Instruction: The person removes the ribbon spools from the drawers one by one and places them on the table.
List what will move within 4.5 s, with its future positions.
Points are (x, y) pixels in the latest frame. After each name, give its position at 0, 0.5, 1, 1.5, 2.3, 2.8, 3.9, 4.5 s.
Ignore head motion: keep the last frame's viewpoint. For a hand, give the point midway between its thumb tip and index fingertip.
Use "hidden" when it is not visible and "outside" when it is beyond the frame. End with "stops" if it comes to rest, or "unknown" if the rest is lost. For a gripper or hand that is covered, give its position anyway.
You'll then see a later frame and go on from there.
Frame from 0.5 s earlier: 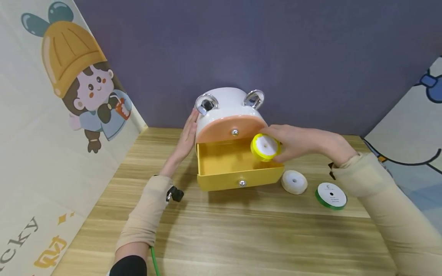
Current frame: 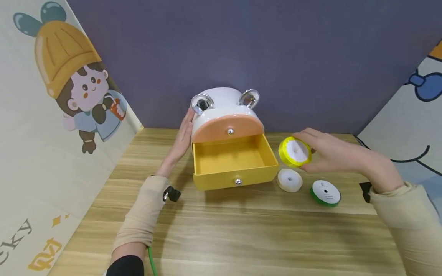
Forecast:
yellow ribbon spool: (295, 152) (309, 185) (292, 207) (285, 211) (283, 211) (278, 211) stops
yellow drawer: (235, 164) (235, 164) (235, 164) (235, 164) (235, 164) (235, 164) (235, 162) (232, 156)
right hand: (300, 154) (312, 187) (294, 209) (289, 214) (283, 209) (246, 197) (237, 179) (232, 165)

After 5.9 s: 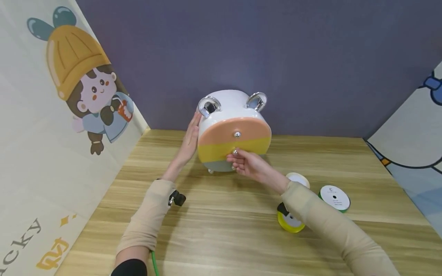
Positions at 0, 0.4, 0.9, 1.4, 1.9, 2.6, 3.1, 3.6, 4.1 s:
gray-green drawer: (222, 166) (222, 166) (222, 166) (231, 163) (232, 164) (235, 171) (239, 180) stops
right hand: (234, 153) (235, 154) (237, 170) (234, 168) (233, 170) (236, 185) (240, 202) (242, 213) (242, 176)

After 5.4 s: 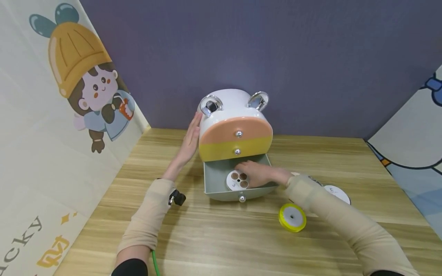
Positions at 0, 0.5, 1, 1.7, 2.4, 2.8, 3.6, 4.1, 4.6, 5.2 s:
white spool with brown circles: (238, 181) (243, 175) (273, 171) (344, 210) (347, 233) (341, 237) (336, 237) stops
right hand: (242, 181) (247, 178) (276, 171) (344, 214) (347, 237) (342, 243) (330, 223) (253, 219) (239, 207) (240, 201)

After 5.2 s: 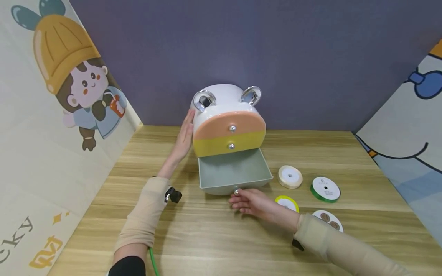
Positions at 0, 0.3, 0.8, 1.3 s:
gray-green drawer: (235, 174) (234, 172) (232, 165) (229, 160)
right hand: (235, 195) (235, 191) (232, 177) (230, 167)

